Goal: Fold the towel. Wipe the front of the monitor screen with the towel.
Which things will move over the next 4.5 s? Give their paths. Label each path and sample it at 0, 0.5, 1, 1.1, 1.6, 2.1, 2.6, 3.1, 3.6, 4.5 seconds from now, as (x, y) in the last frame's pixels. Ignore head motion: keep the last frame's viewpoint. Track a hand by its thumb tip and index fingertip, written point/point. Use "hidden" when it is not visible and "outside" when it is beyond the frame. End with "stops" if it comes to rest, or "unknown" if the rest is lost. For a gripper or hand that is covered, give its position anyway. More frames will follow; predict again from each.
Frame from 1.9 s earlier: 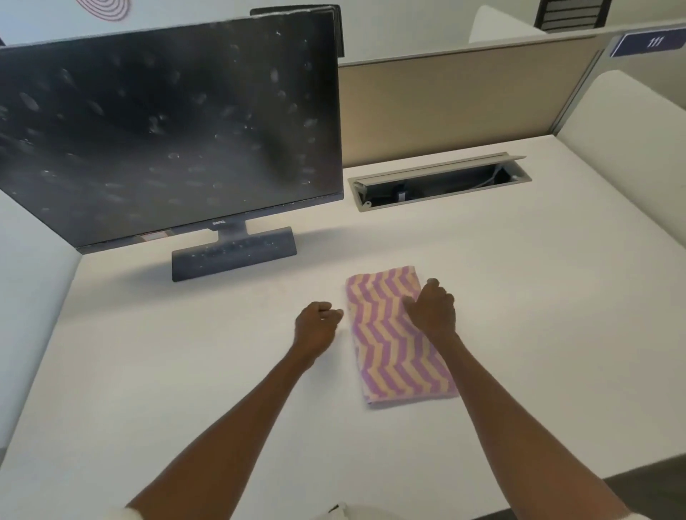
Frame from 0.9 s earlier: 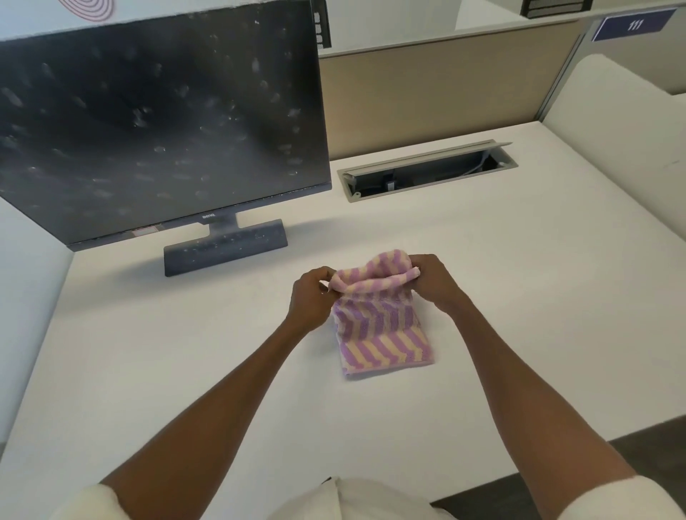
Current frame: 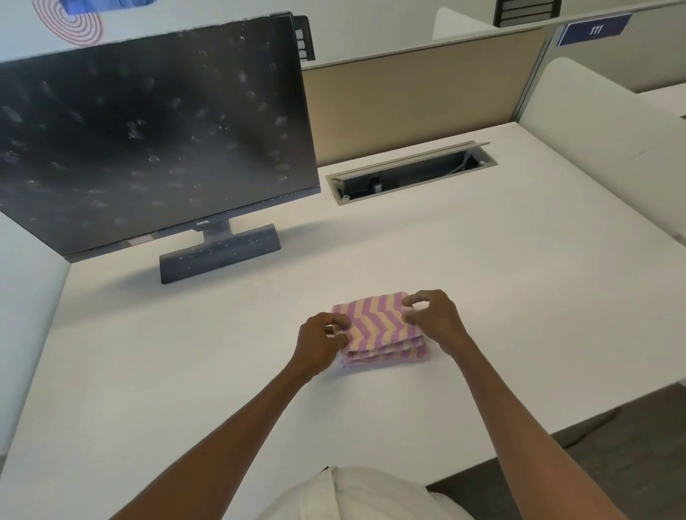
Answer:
pink and yellow zigzag towel: (379, 327) (371, 333) (375, 332) (375, 332) (346, 308) (283, 298) (228, 274) (213, 195) outside outside
left hand: (344, 338)/(348, 326) (344, 341)/(353, 332) (348, 346)/(332, 319) (347, 349)/(327, 320) (329, 302)/(331, 298) (268, 290)/(279, 288) (222, 259)/(238, 251) (214, 180)/(223, 179) (68, 63)/outside (46, 75)/(54, 62)
right hand: (405, 317)/(403, 307) (374, 333)/(375, 310) (380, 324)/(408, 320) (380, 327)/(393, 323) (359, 311)/(355, 295) (291, 287)/(297, 273) (246, 272)/(247, 247) (225, 192)/(244, 176) outside (250, 19)/(217, 5)

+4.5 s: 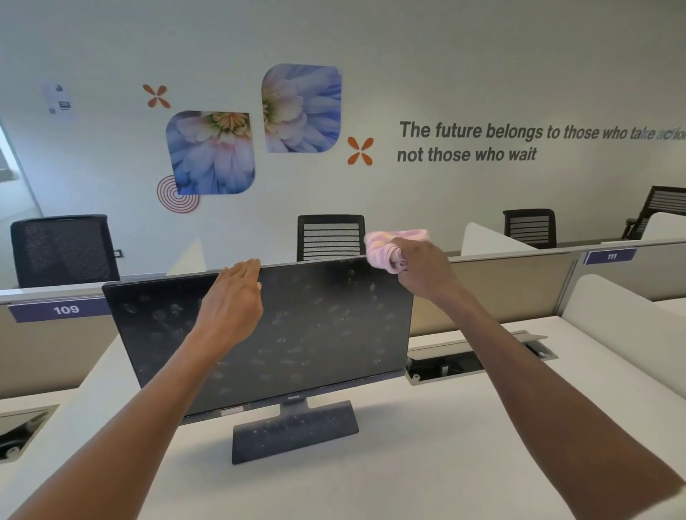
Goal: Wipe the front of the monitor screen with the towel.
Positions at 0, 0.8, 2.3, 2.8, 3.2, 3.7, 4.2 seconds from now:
pink and yellow zigzag towel: (392, 248) (406, 245) (401, 246) (380, 248) (370, 247) (346, 252) (321, 252)
left hand: (249, 285)/(252, 274) (246, 287)/(252, 266) (242, 287)/(251, 252) (243, 285)/(250, 251) (243, 286)/(250, 252) (189, 286)/(181, 259) (188, 293)/(179, 264)
right hand: (406, 264)/(385, 254) (413, 256)/(397, 251) (396, 261)/(392, 249) (374, 261)/(369, 249) (365, 261)/(363, 245) (340, 266)/(331, 248) (318, 270)/(307, 252)

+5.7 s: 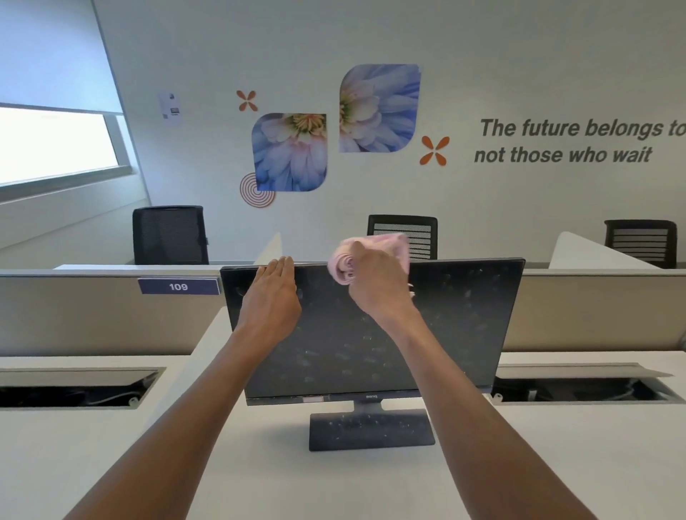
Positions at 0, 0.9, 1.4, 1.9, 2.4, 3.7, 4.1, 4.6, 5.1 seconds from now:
pink and yellow zigzag towel: (369, 255) (363, 259) (349, 257) (322, 258) (285, 257) (342, 255) (418, 252) (518, 252) (419, 256)
left hand: (291, 285)/(285, 255) (245, 288)/(239, 257) (240, 287)/(237, 252) (238, 289)/(238, 253) (217, 272)/(221, 266) (278, 257)/(271, 249) (345, 264)/(339, 250) (353, 272)/(344, 267) (330, 267)/(323, 253)
right hand: (367, 269)/(356, 256) (349, 267)/(345, 254) (331, 268)/(329, 252) (313, 269)/(303, 253) (281, 273)/(267, 253) (351, 268)/(339, 245) (433, 271)/(421, 251) (510, 267)/(509, 253) (411, 272)/(406, 254)

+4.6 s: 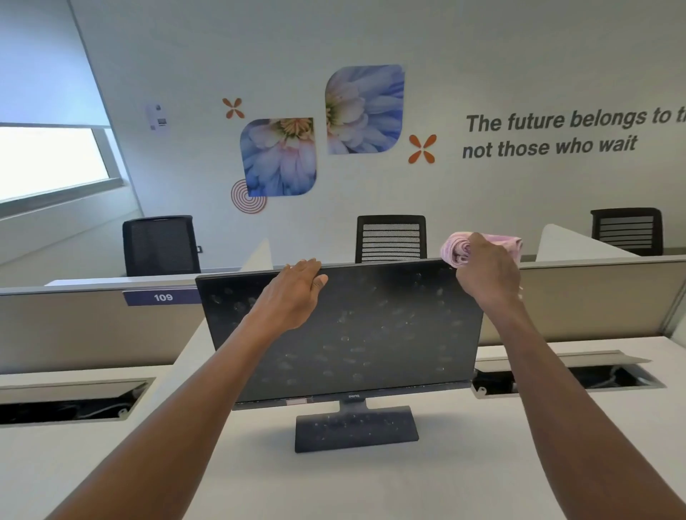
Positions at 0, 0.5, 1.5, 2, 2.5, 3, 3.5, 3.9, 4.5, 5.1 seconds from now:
pink and yellow zigzag towel: (480, 249) (385, 257) (207, 272) (301, 266) (437, 253) (505, 266) (494, 384) (501, 369) (513, 294) (499, 298)
left hand: (321, 276)/(315, 272) (299, 272)/(293, 259) (160, 275)/(175, 284) (255, 267)/(255, 256) (360, 266)/(354, 276) (370, 272)/(358, 274) (369, 273)/(358, 255) stops
right hand: (473, 264)/(473, 250) (377, 273)/(372, 256) (196, 296)/(191, 277) (309, 282)/(294, 256) (456, 273)/(434, 256) (511, 276)/(510, 260) (496, 388)/(490, 375) (501, 372)/(495, 361) (498, 284)/(509, 283) (500, 321)/(505, 287)

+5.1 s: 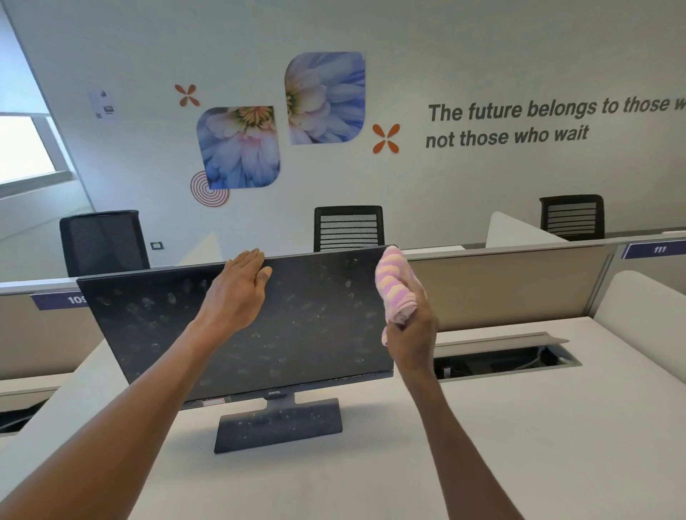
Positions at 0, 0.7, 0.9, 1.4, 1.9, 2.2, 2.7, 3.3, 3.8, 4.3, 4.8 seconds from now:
pink and yellow zigzag towel: (396, 288) (395, 289) (382, 269) (362, 274) (346, 286) (335, 268) (303, 280) (296, 300) (305, 304) (306, 293) (333, 287)
left hand: (265, 268)/(258, 251) (265, 268)/(260, 251) (263, 268)/(259, 252) (259, 267)/(261, 254) (250, 266)/(254, 250) (233, 268)/(238, 252) stops
right hand: (396, 312)/(400, 277) (388, 314)/(383, 291) (376, 292)/(368, 269) (359, 297)/(349, 276) (339, 309)/(331, 287) (329, 292)/(320, 269) (296, 303)/(288, 282) (284, 326)/(279, 306) (291, 326)/(287, 306) (292, 314)/(288, 294) (318, 310)/(317, 286)

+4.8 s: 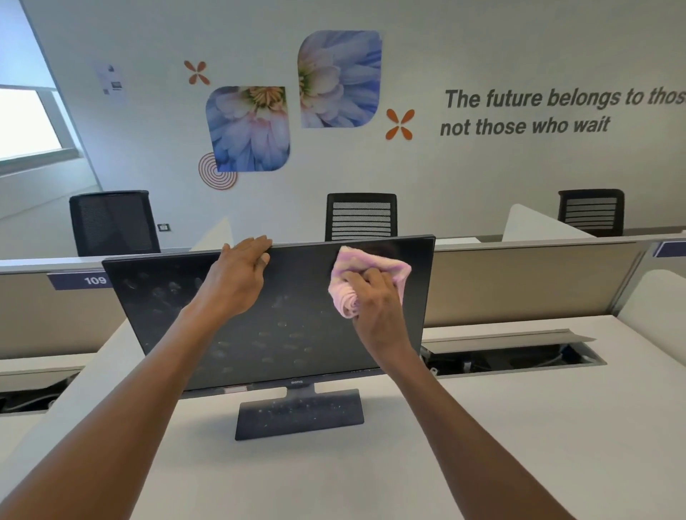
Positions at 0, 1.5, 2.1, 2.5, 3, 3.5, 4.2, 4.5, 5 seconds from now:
pink and yellow zigzag towel: (367, 278) (405, 267) (413, 305) (414, 310) (409, 311) (390, 310) (335, 313) (340, 298) (305, 295)
right hand: (350, 301)/(349, 276) (399, 290)/(392, 269) (401, 329)/(402, 310) (407, 334)/(405, 317) (406, 334)/(400, 319) (375, 335)/(377, 316) (320, 340)/(318, 315) (321, 322)/(323, 298) (291, 316)/(288, 295)

